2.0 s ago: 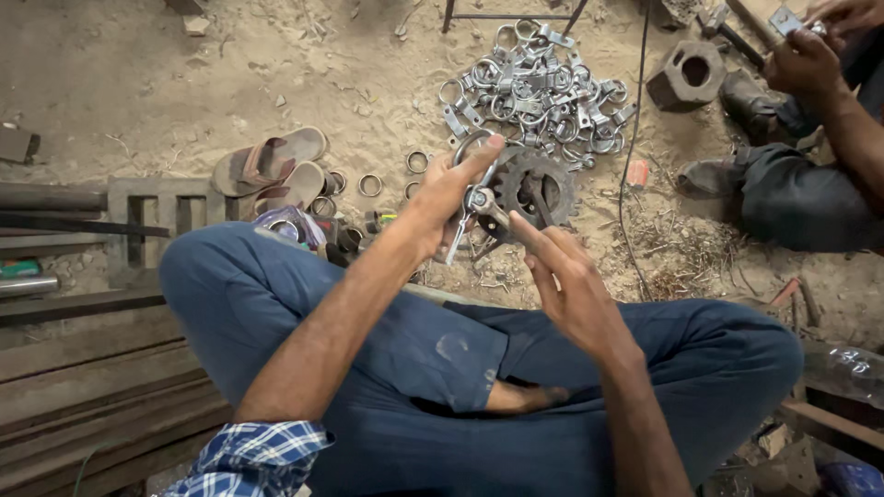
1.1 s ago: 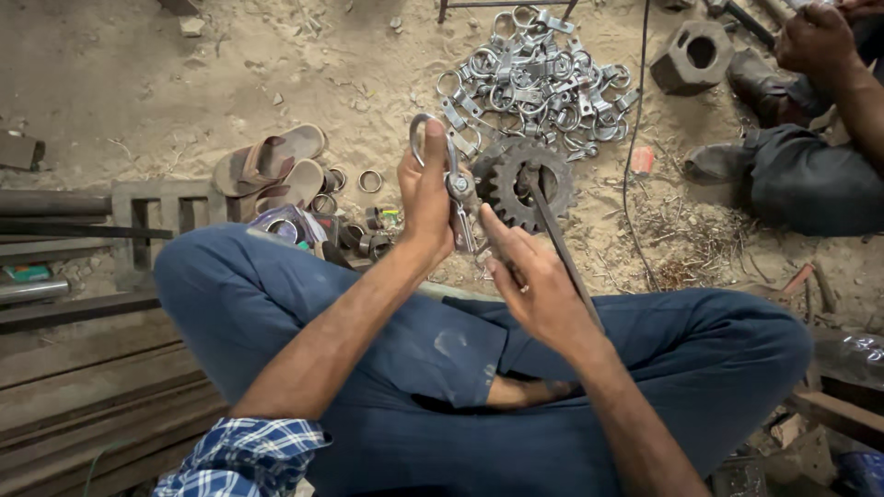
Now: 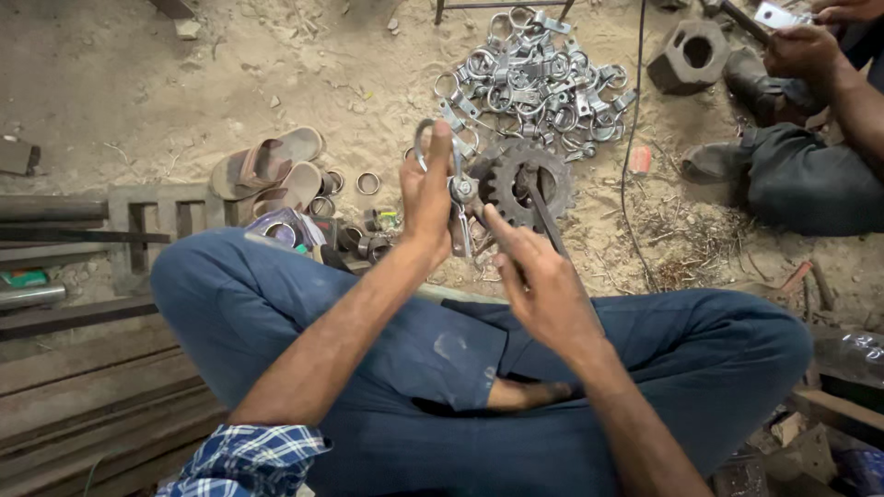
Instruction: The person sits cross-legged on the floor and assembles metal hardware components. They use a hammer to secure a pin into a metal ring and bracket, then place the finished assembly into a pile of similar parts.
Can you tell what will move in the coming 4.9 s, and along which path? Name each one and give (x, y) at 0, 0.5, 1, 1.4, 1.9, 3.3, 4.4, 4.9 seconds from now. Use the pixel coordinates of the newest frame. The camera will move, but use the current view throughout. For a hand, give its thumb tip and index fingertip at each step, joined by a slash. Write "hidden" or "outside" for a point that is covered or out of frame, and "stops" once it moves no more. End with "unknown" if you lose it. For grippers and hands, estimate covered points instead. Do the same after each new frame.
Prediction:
silver ring clamp with bracket: (450, 182) (450, 179) (467, 194) (452, 183) (447, 174) (449, 173) (459, 174) (461, 181)
small steel wrench: (490, 222) (494, 221) (508, 222) (499, 225) (495, 221) (513, 213) (488, 228) (490, 232)
left hand: (441, 121)/(449, 157) (438, 122)/(447, 144) (487, 133)/(486, 175) (432, 128)/(445, 158) (422, 125)/(442, 148) (428, 127)/(442, 160) (465, 145)/(439, 185) (446, 132)/(460, 160)
right hand: (500, 259)/(489, 205) (501, 251)/(496, 200) (524, 250)/(506, 205) (506, 249)/(499, 207) (505, 250)/(498, 205) (520, 249)/(514, 206) (487, 262)/(495, 220) (486, 259)/(494, 211)

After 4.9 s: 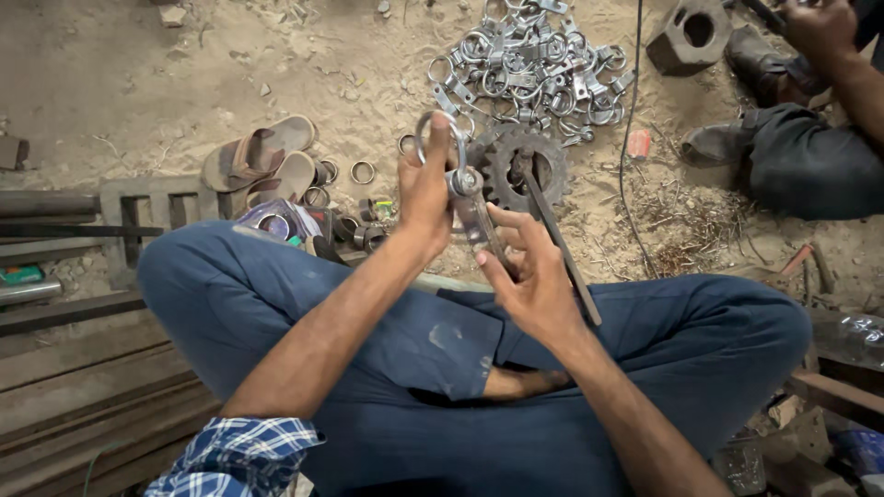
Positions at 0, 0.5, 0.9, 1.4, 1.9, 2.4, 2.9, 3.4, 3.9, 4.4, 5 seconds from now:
silver ring clamp with bracket: (454, 174) (472, 239) (468, 175) (481, 176) (509, 196) (507, 206) (496, 212) stops
small steel wrench: (485, 225) (519, 237) (576, 178) (552, 180) stops
silver bolt pin: (467, 181) (476, 239) (490, 231) (506, 220) (522, 210) (520, 215) (514, 218) (507, 221) (501, 224) (503, 228) hidden
left hand: (439, 123)/(453, 152) (526, 188)/(516, 221) (474, 134)/(476, 140) (500, 178)/(469, 147) (512, 173)/(498, 168) (506, 175)/(490, 174) (486, 153)/(495, 176) (489, 154)/(494, 195) (475, 147)/(488, 190) (477, 147)/(495, 184) (485, 154)/(497, 190)
right hand: (480, 252)/(488, 204) (559, 248)/(525, 223) (588, 210)/(582, 164) (564, 213)/(561, 171) (528, 214)/(530, 211) (525, 218)/(527, 214) (502, 234)/(511, 226) (502, 246)/(511, 234) (503, 239)/(513, 213) (503, 241)/(509, 220) (506, 235)/(514, 225)

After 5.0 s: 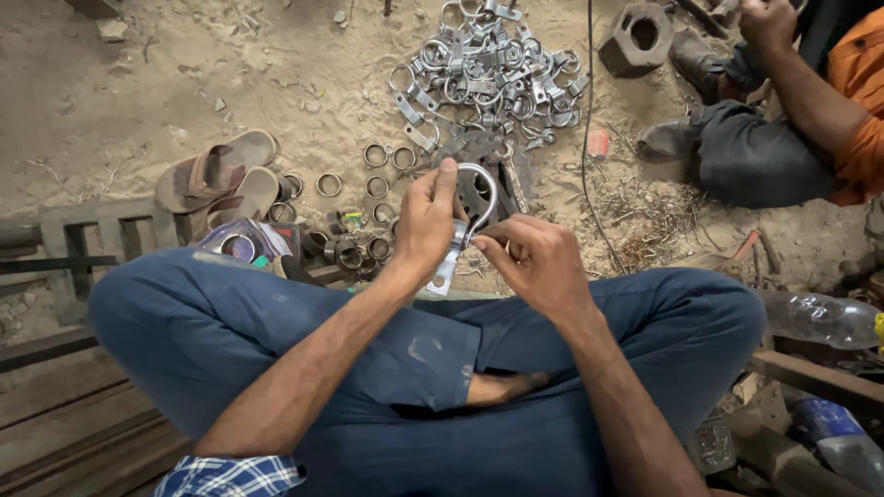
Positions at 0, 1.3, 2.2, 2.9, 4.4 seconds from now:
silver ring clamp with bracket: (461, 226) (458, 225) (459, 226) (455, 215) (435, 229)
left hand: (449, 164)/(464, 198) (442, 162)/(462, 199) (441, 161)/(457, 202) (420, 161)/(442, 189) (419, 179)/(439, 195)
right hand: (475, 243)/(482, 233) (476, 249)/(477, 229) (477, 245)/(478, 228) (483, 240)/(474, 218) (473, 258)/(451, 228)

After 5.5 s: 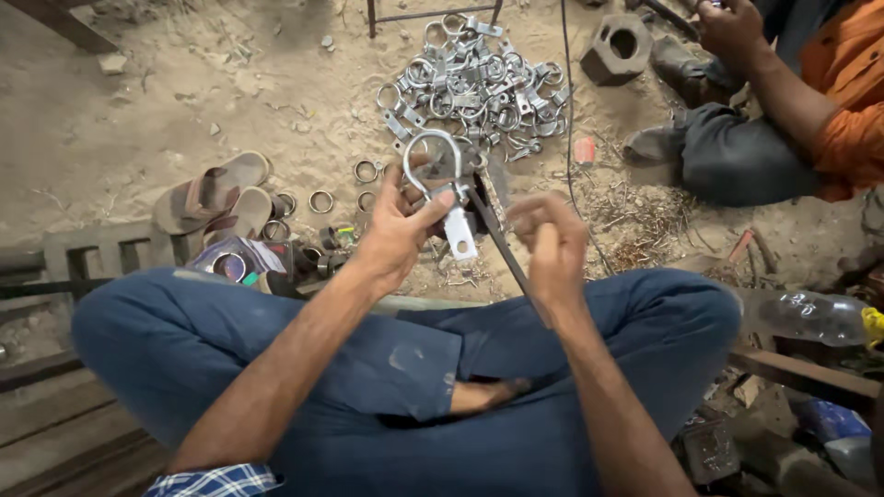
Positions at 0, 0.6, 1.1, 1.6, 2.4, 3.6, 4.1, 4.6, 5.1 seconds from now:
silver ring clamp with bracket: (445, 191) (447, 197) (432, 192) (448, 190) (460, 198) (480, 204) stops
left hand: (447, 198)/(428, 157) (456, 206)/(435, 161) (437, 185)/(422, 149) (436, 182)/(435, 149) (438, 185)/(445, 166) (473, 229)/(467, 184) (475, 240)/(471, 177) (466, 230)/(470, 179) (469, 233)/(466, 188)
right hand: (540, 225)/(512, 215) (520, 235)/(497, 176) (490, 226)/(489, 174) (459, 251)/(490, 173) (469, 233)/(488, 179) (483, 232)/(502, 185) (489, 234)/(511, 186) (487, 234)/(507, 191) (486, 236)/(506, 193)

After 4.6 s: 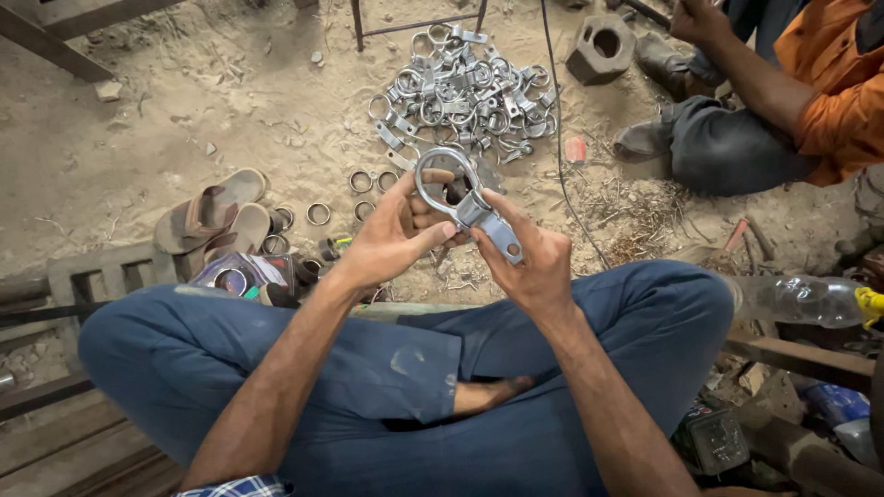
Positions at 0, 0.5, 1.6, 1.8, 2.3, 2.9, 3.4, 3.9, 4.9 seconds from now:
silver ring clamp with bracket: (467, 204) (466, 205) (466, 207) (463, 209) (470, 218) (469, 219) (463, 241) (446, 306) (452, 233)
left hand: (452, 229)/(453, 179) (455, 232)/(449, 187) (456, 232)/(457, 175) (452, 230)/(449, 185) (457, 235)/(451, 188) (456, 241)/(450, 190) (450, 238)/(452, 194) (466, 315)/(473, 311) (450, 205)/(468, 212)
right hand: (472, 232)/(488, 188) (471, 234)/(488, 190) (469, 244)/(492, 194) (468, 241)/(487, 194) (469, 249)/(489, 205) (465, 247)/(491, 206) (468, 272)/(477, 224) (466, 310)/(456, 250) (474, 237)/(479, 226)

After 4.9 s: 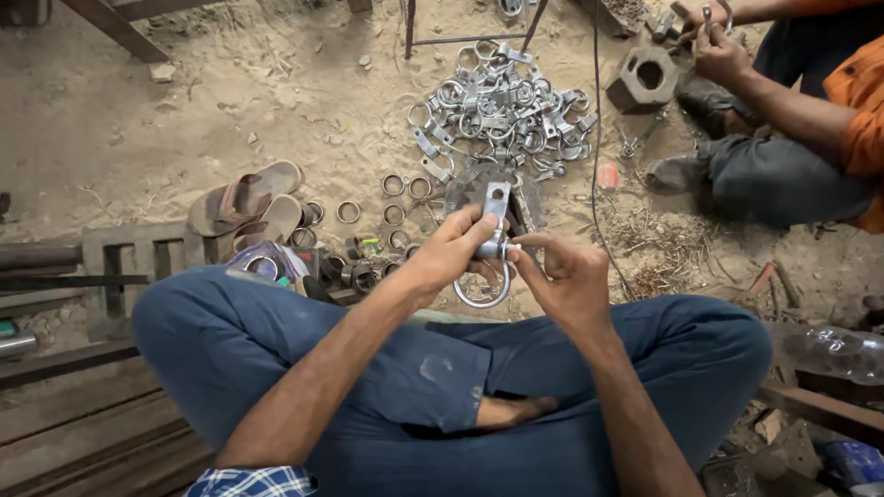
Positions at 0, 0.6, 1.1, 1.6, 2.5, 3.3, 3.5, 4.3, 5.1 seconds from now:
silver ring clamp with bracket: (489, 244) (493, 234) (492, 232) (484, 230) (476, 218) (485, 228) (492, 228) (506, 233) (503, 226)
silver bolt pin: (510, 247) (514, 239) (514, 234) (516, 238) (523, 235) (524, 239) (530, 239) (524, 238) hidden
left hand: (492, 217)/(506, 226) (504, 253)/(509, 201) (501, 242)/(502, 195) (507, 241)/(502, 203) (475, 213)/(495, 192) (487, 230)/(501, 186) (493, 227)/(509, 186) (508, 252)/(509, 191) (506, 246)/(499, 175)
right hand: (514, 251)/(520, 241) (519, 245)/(519, 235) (524, 240)/(522, 233) (521, 248)/(523, 234) (535, 253)/(548, 235) (537, 254)/(546, 233) (543, 251)/(551, 228) (528, 239)/(523, 235) (524, 239)/(514, 242)

